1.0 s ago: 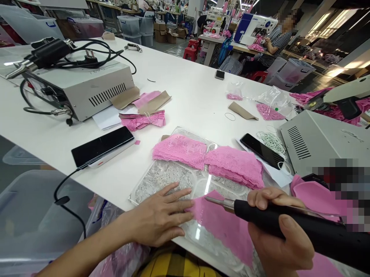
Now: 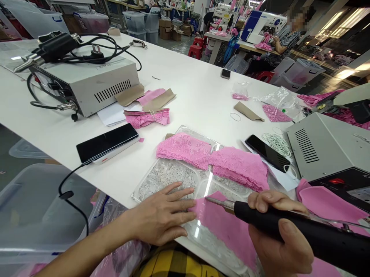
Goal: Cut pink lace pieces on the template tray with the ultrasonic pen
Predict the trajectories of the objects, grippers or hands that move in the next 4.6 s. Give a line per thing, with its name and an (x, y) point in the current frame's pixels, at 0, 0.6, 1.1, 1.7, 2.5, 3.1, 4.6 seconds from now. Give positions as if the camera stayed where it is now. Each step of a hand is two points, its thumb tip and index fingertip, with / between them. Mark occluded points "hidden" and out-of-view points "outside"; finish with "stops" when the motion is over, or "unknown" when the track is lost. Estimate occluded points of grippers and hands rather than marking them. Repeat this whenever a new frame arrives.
black ultrasonic cutting pen: (295, 228) (355, 249) (369, 257) outside outside outside outside
left hand: (188, 234)/(198, 217) (189, 223)/(204, 211) (205, 222)/(219, 210) (203, 222)/(219, 210) (202, 219)/(218, 206) (201, 217)/(220, 205) (200, 215)/(222, 206)
right hand: (282, 218)/(278, 212) (333, 231)/(327, 222) (332, 234)/(325, 225) (348, 243)/(340, 232) outside outside outside

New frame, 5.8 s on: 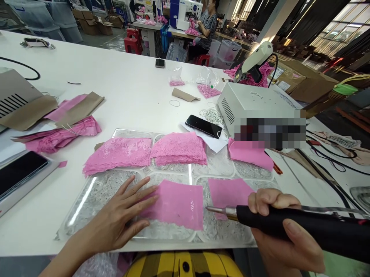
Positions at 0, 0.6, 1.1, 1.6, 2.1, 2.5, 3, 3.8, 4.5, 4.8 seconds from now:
black ultrasonic cutting pen: (298, 225) (311, 215) (295, 219) (296, 220) (312, 201) (308, 193) (304, 190) (300, 185) (302, 190) (310, 191)
left hand: (145, 215)/(161, 197) (206, 243)/(211, 231) (204, 239)/(210, 226) (205, 240)/(210, 225) (220, 229)/(220, 213) (226, 220)/(224, 201) (226, 221)/(226, 202) (224, 224)/(225, 205) (223, 231)/(223, 211) (223, 236)/(224, 222)
right hand: (288, 222)/(276, 208) (306, 213)/(291, 199) (283, 221)/(270, 207) (281, 220)/(270, 210) (292, 194)/(286, 185) (280, 183)/(277, 176) (277, 180)/(275, 172) (274, 177)/(273, 172) (275, 184)/(272, 180) (294, 189)/(282, 181)

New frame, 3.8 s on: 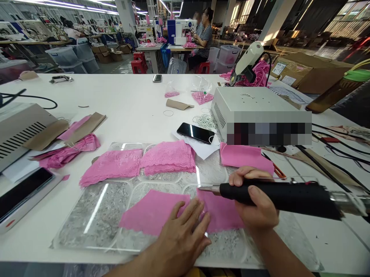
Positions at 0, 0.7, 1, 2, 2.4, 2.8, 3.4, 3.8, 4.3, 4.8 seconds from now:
black ultrasonic cutting pen: (277, 196) (278, 202) (285, 203) (282, 205) (281, 205) (309, 204) (302, 195) (299, 194) (326, 197) (319, 195)
left hand: (209, 239)/(212, 217) (207, 247)/(208, 225) (204, 253)/(208, 236) (207, 252)/(210, 236) (206, 252)/(210, 236) (205, 244)/(210, 229) (199, 213)/(205, 200) stops
right hand: (251, 187)/(250, 181) (251, 194)/(248, 189) (268, 200)/(258, 192) (263, 206)/(254, 196) (260, 207)/(251, 196) (286, 196)/(279, 189) (272, 184)/(270, 179) (270, 185)/(268, 180) (298, 186)/(296, 182) (288, 187)/(286, 182)

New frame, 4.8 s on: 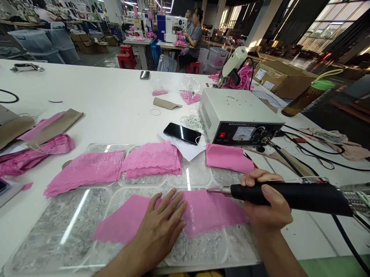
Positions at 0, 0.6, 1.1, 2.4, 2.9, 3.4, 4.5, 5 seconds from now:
black ultrasonic cutting pen: (288, 195) (308, 200) (301, 198) (322, 216) (341, 231) outside hidden hidden
pink lace piece with lining: (212, 212) (212, 212) (212, 212) (212, 212) (212, 212) (212, 212) (210, 205) (202, 218)
left hand: (181, 217)/(188, 205) (182, 216)/(188, 205) (180, 216)/(187, 204) (179, 215)/(188, 203) (180, 215)/(189, 202) (180, 214)/(189, 203) (230, 254)/(222, 244) (224, 201)/(222, 201)
right hand: (263, 188)/(261, 184) (285, 189)/(282, 183) (276, 188)/(275, 184) (302, 204)/(299, 198) (317, 215)/(312, 208) (344, 229)/(338, 221) unknown

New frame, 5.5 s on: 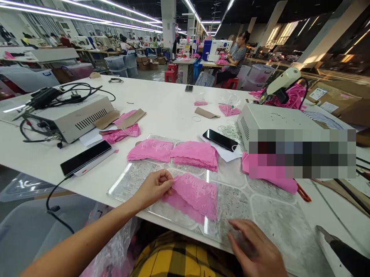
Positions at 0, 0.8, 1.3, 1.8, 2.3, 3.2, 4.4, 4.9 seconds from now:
pink lace piece with lining: (184, 206) hidden hidden (179, 187) (147, 152) hidden hidden hidden
pink lace piece with lining: (195, 194) (187, 200) (188, 200) (188, 187) (154, 152) (146, 149) stops
thin pink lace piece: hidden hidden hidden hidden hidden (190, 152) (184, 179) (179, 190)
left hand: (176, 181)/(172, 185) (150, 195)/(153, 195) (149, 193)/(155, 188) (153, 173)/(153, 177) (131, 149)/(130, 152) (180, 154)/(180, 151) (164, 183)/(166, 188) (168, 166)/(170, 169)
right hand: (234, 238)/(231, 230) (209, 224)/(198, 223) unknown

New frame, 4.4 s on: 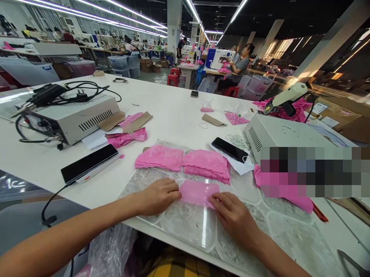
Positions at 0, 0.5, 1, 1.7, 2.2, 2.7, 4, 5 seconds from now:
thin pink lace piece: (198, 192) (193, 204) stops
thin pink lace piece: (206, 161) (206, 161) (206, 161) (206, 161) (203, 161) (196, 163) (272, 223) (265, 231)
left hand: (176, 195)/(177, 201) (178, 176)/(180, 179) (190, 167)/(190, 163) (189, 167)/(189, 163) (190, 164)/(189, 160) (191, 159)/(189, 154) (242, 227)/(238, 231) (268, 184)/(266, 178)
right hand: (221, 204)/(208, 199) (231, 207)/(218, 200) (209, 170)/(204, 167) (210, 170)/(204, 167) (211, 168)/(205, 165) (187, 154)/(190, 153) (303, 246)/(312, 267) (300, 202)/(292, 200)

